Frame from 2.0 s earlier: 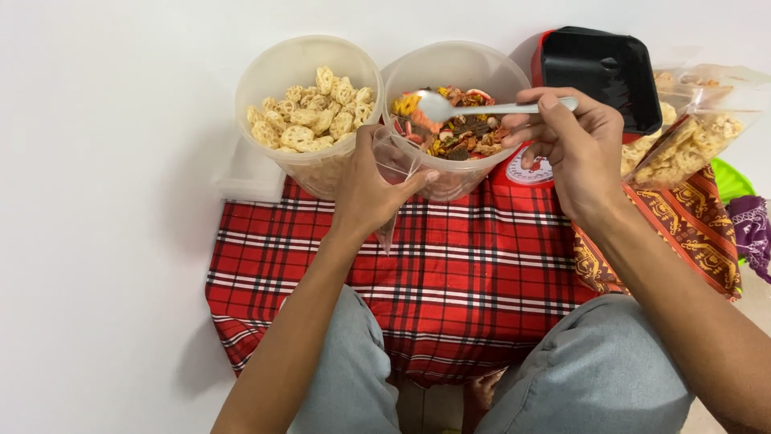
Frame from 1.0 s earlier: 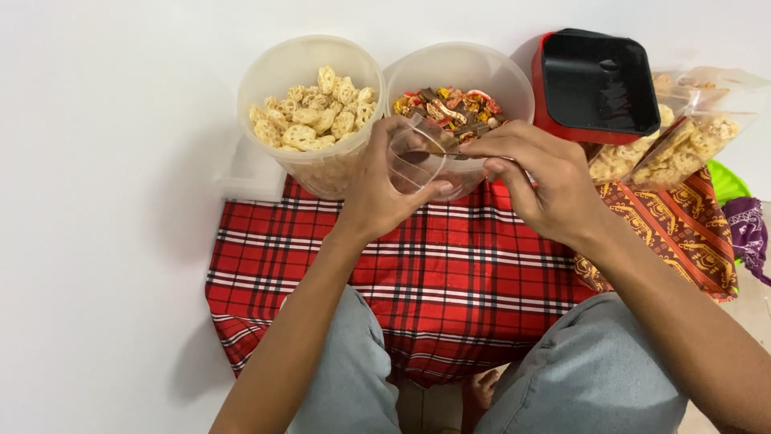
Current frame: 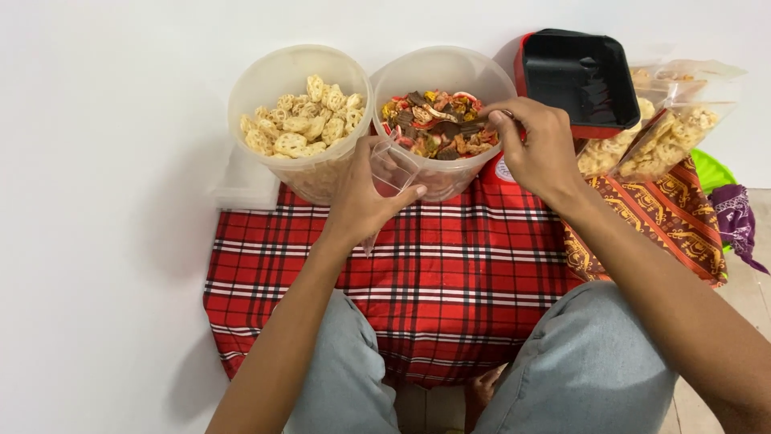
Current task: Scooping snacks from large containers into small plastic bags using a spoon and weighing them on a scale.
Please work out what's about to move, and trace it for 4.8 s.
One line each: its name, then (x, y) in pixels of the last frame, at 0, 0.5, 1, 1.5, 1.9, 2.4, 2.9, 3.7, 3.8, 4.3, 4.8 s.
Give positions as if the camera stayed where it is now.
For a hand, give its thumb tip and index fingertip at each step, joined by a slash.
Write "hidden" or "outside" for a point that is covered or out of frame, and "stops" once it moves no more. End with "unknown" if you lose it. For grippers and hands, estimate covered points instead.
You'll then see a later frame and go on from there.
metal spoon: (472, 123) (460, 130) (480, 105) (475, 110) (461, 129) (467, 121) (469, 136) (476, 118) (465, 125) (445, 160) (458, 133)
right hand: (498, 111)/(480, 115) (514, 105)/(490, 108) (543, 83)/(521, 88) (507, 104)/(492, 102) (510, 106)/(488, 113) (509, 104)/(488, 108) (521, 102)/(499, 113) (539, 85)/(518, 96) (527, 91)/(509, 100) (487, 131)/(475, 135) (498, 114)/(482, 121)

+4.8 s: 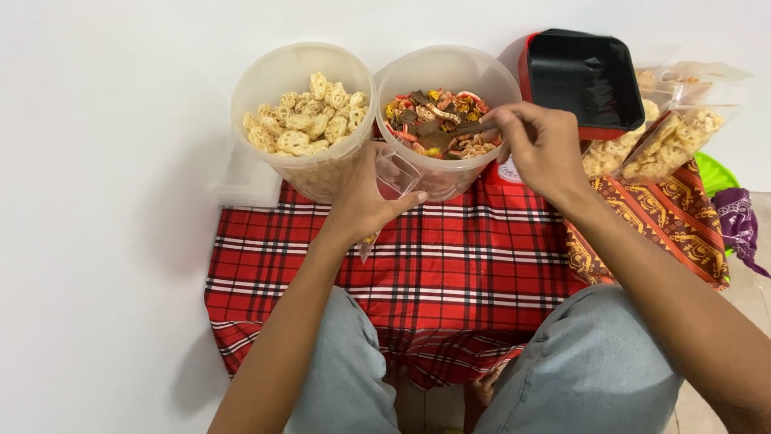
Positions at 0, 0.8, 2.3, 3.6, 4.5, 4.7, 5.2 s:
metal spoon: (463, 131) (476, 119) (478, 117) (477, 121) (471, 130) (471, 133) (483, 121)
left hand: (423, 204)/(394, 159) (421, 201)/(390, 157) (420, 190)/(383, 143) stops
right hand: (503, 113)/(487, 120) (537, 94)/(514, 97) (537, 93)/(513, 102) (530, 96)/(508, 103) (507, 116)/(492, 118) (521, 107)/(497, 116) (532, 99)/(512, 105)

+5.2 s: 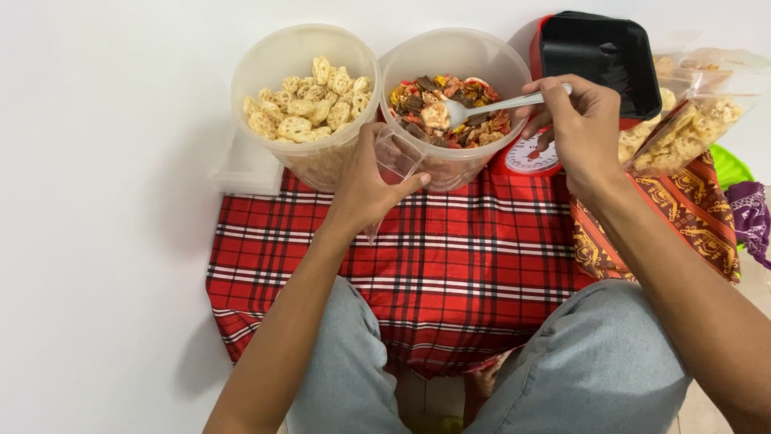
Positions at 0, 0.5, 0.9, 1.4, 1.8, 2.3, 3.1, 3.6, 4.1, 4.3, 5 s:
metal spoon: (492, 107) (483, 99) (487, 105) (451, 180) (448, 177) (481, 91) (480, 123) (494, 97) (480, 122) (488, 114) (484, 110)
small clear plastic bag: (393, 168) (394, 164) (399, 162) (429, 176) (421, 173) (405, 158) (396, 166) (392, 167) stops
left hand: (427, 181)/(390, 130) (427, 178)/(391, 127) (435, 177)/(407, 118) (457, 197)/(428, 126) (448, 193)/(419, 123) (432, 184)/(397, 114) (426, 183)/(395, 125) (424, 183)/(390, 126) (423, 184)/(391, 127) (423, 182)/(389, 123) (423, 185)/(389, 133)
right hand: (545, 85)/(523, 91) (550, 76)/(529, 77) (558, 93)/(539, 92) (468, 172)/(458, 172) (469, 173)/(458, 172) (559, 82)/(533, 87) (528, 89)/(509, 101) (543, 82)/(526, 83) (531, 93)/(511, 101) (546, 87)/(525, 92) (511, 98)/(500, 100)

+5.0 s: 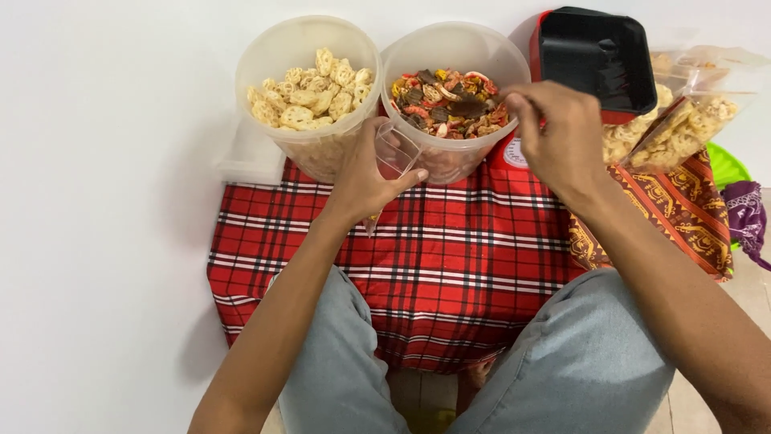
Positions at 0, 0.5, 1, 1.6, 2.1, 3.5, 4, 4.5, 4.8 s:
metal spoon: (487, 105) (480, 114) (479, 93) (455, 119) (424, 155) (476, 117) (479, 89) (482, 97) (470, 117)
left hand: (425, 179)/(392, 127) (423, 180)/(390, 127) (424, 178)/(389, 125) (426, 176)/(395, 120) (433, 193)/(411, 130) (418, 177)/(392, 121) stops
right hand: (514, 94)/(502, 95) (535, 85)/(515, 93) (546, 72)/(523, 78) (512, 102)/(499, 109) (444, 150)/(439, 155) (527, 85)/(508, 97) (542, 71)/(522, 74) (519, 89)/(506, 81) (510, 99)/(497, 102)

